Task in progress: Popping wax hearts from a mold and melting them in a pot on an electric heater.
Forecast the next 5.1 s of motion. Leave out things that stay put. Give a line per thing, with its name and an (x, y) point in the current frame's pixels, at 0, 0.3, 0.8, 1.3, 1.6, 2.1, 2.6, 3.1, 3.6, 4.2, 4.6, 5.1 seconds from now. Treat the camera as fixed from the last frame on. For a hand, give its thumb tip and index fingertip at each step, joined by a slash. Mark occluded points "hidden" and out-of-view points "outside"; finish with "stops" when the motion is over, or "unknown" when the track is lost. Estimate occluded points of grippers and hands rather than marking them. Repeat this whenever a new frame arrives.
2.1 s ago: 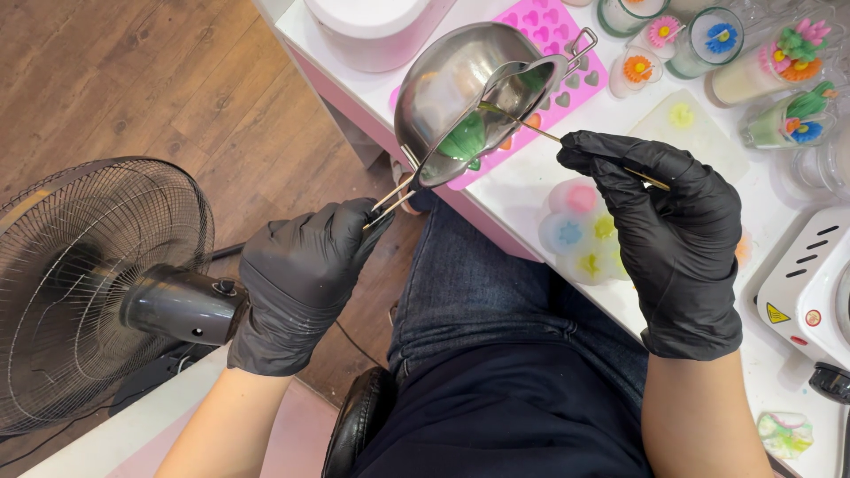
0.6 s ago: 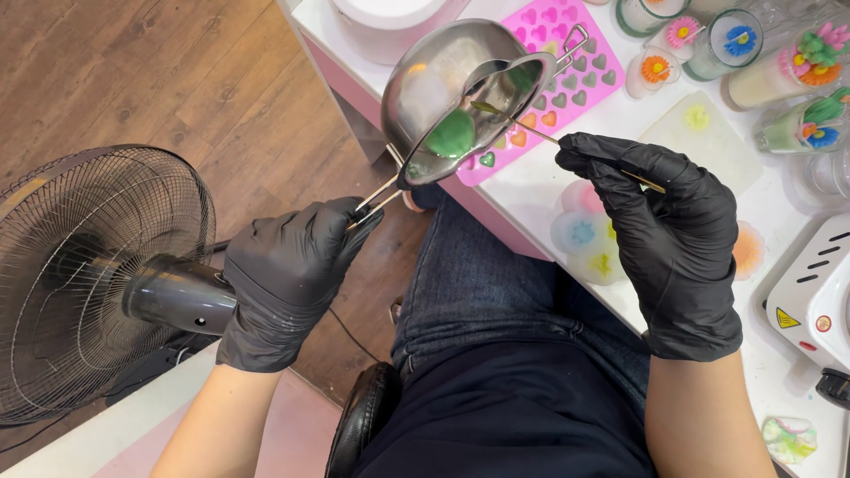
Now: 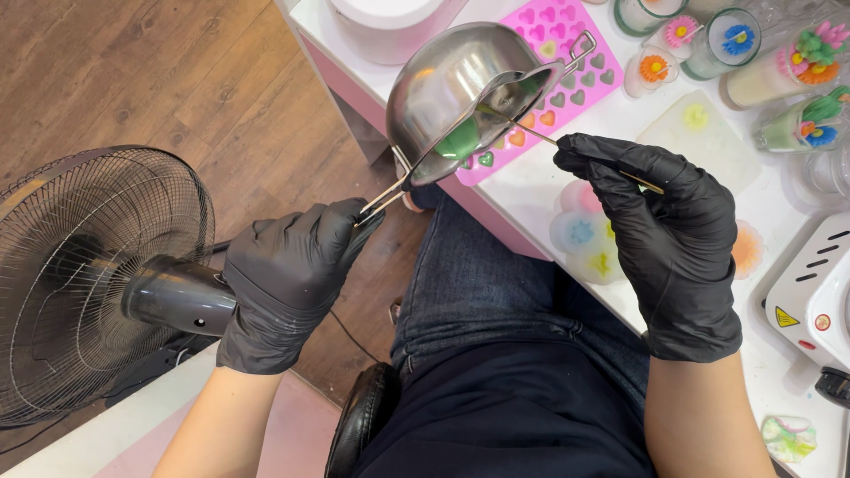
stainless steel melting pot: (466, 101) (466, 99) (465, 98) (462, 97) (456, 86) (474, 85) (478, 83) (484, 82) (488, 81) (493, 81) (496, 82) (485, 75)
left hand: (364, 217)/(346, 205) (362, 215)/(345, 206) (360, 217)/(344, 205) (362, 216)/(344, 206) (360, 216)/(347, 202) (377, 200)/(356, 194) (375, 198)/(355, 188) (375, 199)/(354, 189) (377, 196)/(357, 185) stops

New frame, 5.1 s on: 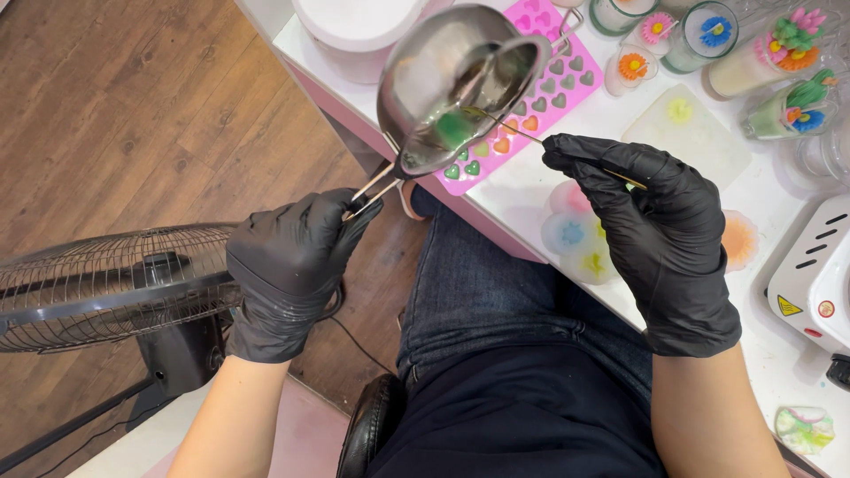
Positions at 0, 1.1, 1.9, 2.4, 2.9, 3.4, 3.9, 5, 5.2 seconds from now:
stainless steel melting pot: (458, 89) (423, 104) (432, 106) (440, 107) (446, 105) (450, 110) stops
long gold spoon: (541, 141) (528, 145) (524, 146) (525, 146) (525, 142) (525, 140) (529, 139) (504, 184) (503, 168)
left hand: (367, 210)/(345, 205) (340, 224)/(319, 216) (344, 221)/(326, 212) (334, 225)/(329, 205) (329, 227)/(331, 200) stops
right hand: (580, 178)/(566, 143) (566, 182)/(553, 146) (564, 180)/(552, 150) (565, 181)/(554, 148) (563, 177)/(551, 144) (563, 176)/(550, 143) (567, 175)/(554, 142) (564, 221)/(512, 198) (564, 210)/(520, 185)

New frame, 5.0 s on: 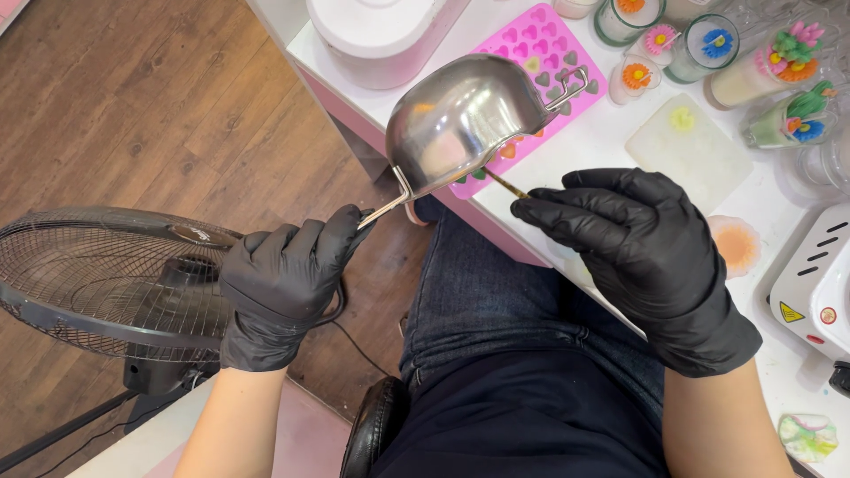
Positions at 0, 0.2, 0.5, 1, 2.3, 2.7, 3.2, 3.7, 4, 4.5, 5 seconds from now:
stainless steel melting pot: (464, 119) (464, 121) (472, 123) (484, 127) (480, 121) (480, 120) (483, 119) (478, 118) stops
long gold spoon: (515, 191) (514, 175) (512, 166) hidden hidden hidden (523, 184) (511, 181) (527, 171) (520, 184) (524, 175)
left hand: (336, 229)/(343, 202) (336, 230)/(343, 204) (344, 223)/(345, 204) (342, 221)/(349, 200) (344, 215)/(343, 198) (342, 211)/(344, 194) (347, 215)/(347, 197) stops
right hand: (575, 228)/(523, 204) (575, 217)/(532, 192) (566, 206)/(518, 178) (574, 206)/(531, 176) (572, 199)/(530, 169) (570, 195)/(532, 166) (590, 222)/(545, 194) (573, 209)/(519, 188) (591, 206)/(540, 184) (591, 210)/(537, 188) (579, 205)/(567, 186)

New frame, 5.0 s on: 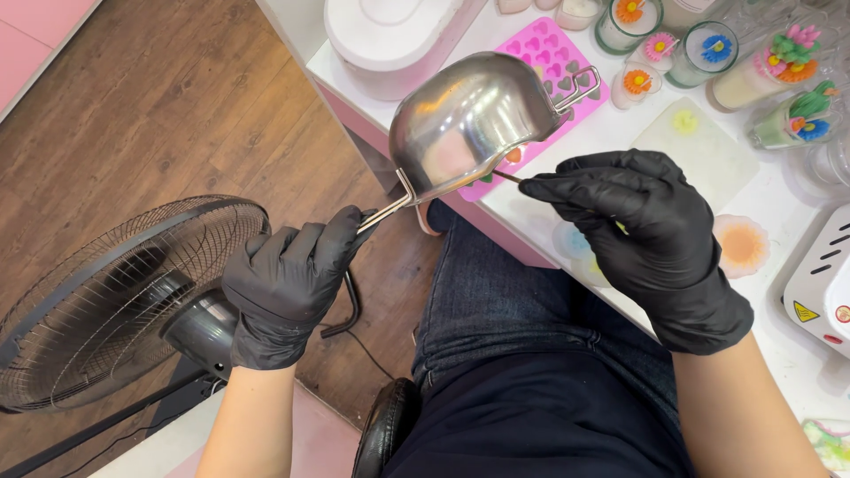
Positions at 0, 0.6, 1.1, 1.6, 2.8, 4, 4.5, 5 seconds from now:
stainless steel melting pot: (470, 122) (472, 116) (473, 115) (474, 113) (473, 114) (455, 116) stops
long gold spoon: (514, 179) (553, 161) (552, 148) (557, 150) (550, 170) (518, 178) (521, 189) (524, 189)
right hand: (571, 205)/(555, 188) (593, 184)/(581, 155) (596, 163)/(580, 139) (601, 166)/(585, 141) (595, 186)/(580, 163) (560, 204)/(541, 180) (558, 209)/(541, 187) (560, 208)/(544, 186)

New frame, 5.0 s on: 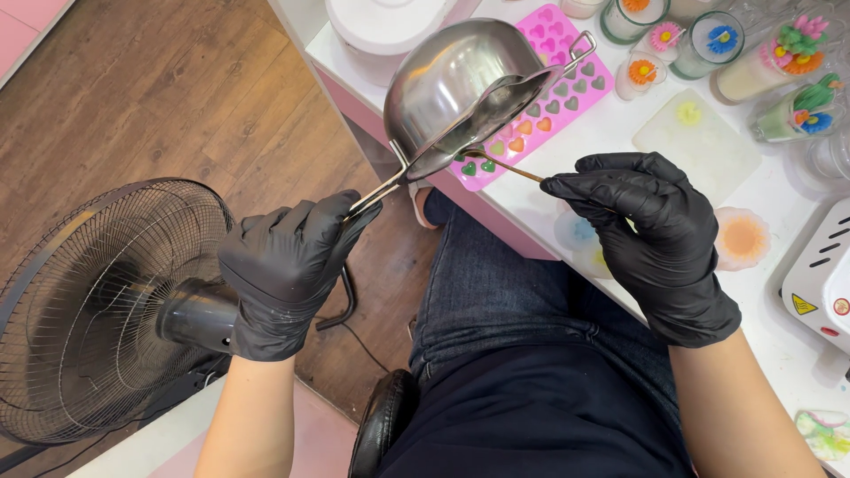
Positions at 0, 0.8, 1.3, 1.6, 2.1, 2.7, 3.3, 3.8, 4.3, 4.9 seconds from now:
stainless steel melting pot: (465, 97) (459, 91) (430, 76) (523, 103) outside outside stops
long gold spoon: (539, 179) (535, 174) (566, 165) (664, 137) outside outside outside outside outside outside
stained white cotton pad: (823, 433) (823, 433) (823, 433) (823, 433) (823, 433) (774, 472) outside outside outside outside
left hand: (364, 212)/(341, 203) (360, 209)/(338, 202) (351, 207)/(333, 196) (434, 229)/(425, 206) (694, 345)/(707, 296) outside outside outside outside outside
right hand: (574, 200)/(561, 177) (577, 201)/(557, 174) (594, 189)/(586, 162) (752, 145)/(703, 119) outside outside outside outside outside outside

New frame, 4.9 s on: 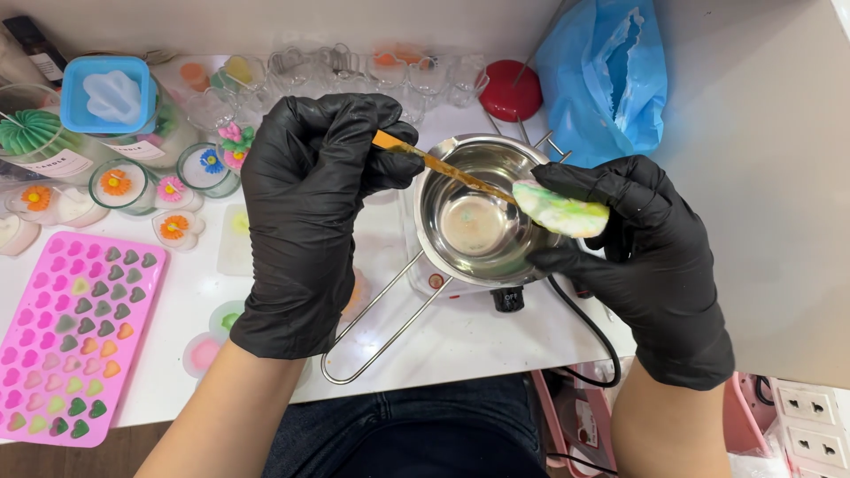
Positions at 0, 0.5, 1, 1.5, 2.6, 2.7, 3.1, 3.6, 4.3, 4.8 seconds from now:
long gold spoon: (452, 171) (475, 185) (450, 187) (438, 196) (431, 198) (432, 200) (426, 208) (439, 192) (441, 204) (440, 187)
stained white cotton pad: (560, 210) (584, 203) (592, 180) (494, 229) (447, 205) (453, 207) (521, 199) (467, 192) (473, 226) (478, 250)
left hand: (365, 115)/(366, 117) (364, 125)/(373, 122) (365, 145)/(368, 144) (385, 160)/(380, 161) (426, 173)/(416, 207) (425, 175)/(411, 205) (411, 181)/(380, 190) (442, 260)/(428, 224) (432, 241)/(418, 216) (439, 234)/(430, 202)
right hand: (533, 261)/(550, 175) (572, 233)/(574, 198) (584, 202)/(604, 165) (513, 235)/(492, 207) (459, 220)/(437, 199) (467, 224)/(454, 201) (532, 219)/(505, 189) (486, 202)/(479, 188) (512, 204)/(495, 183) (487, 234)/(462, 211)

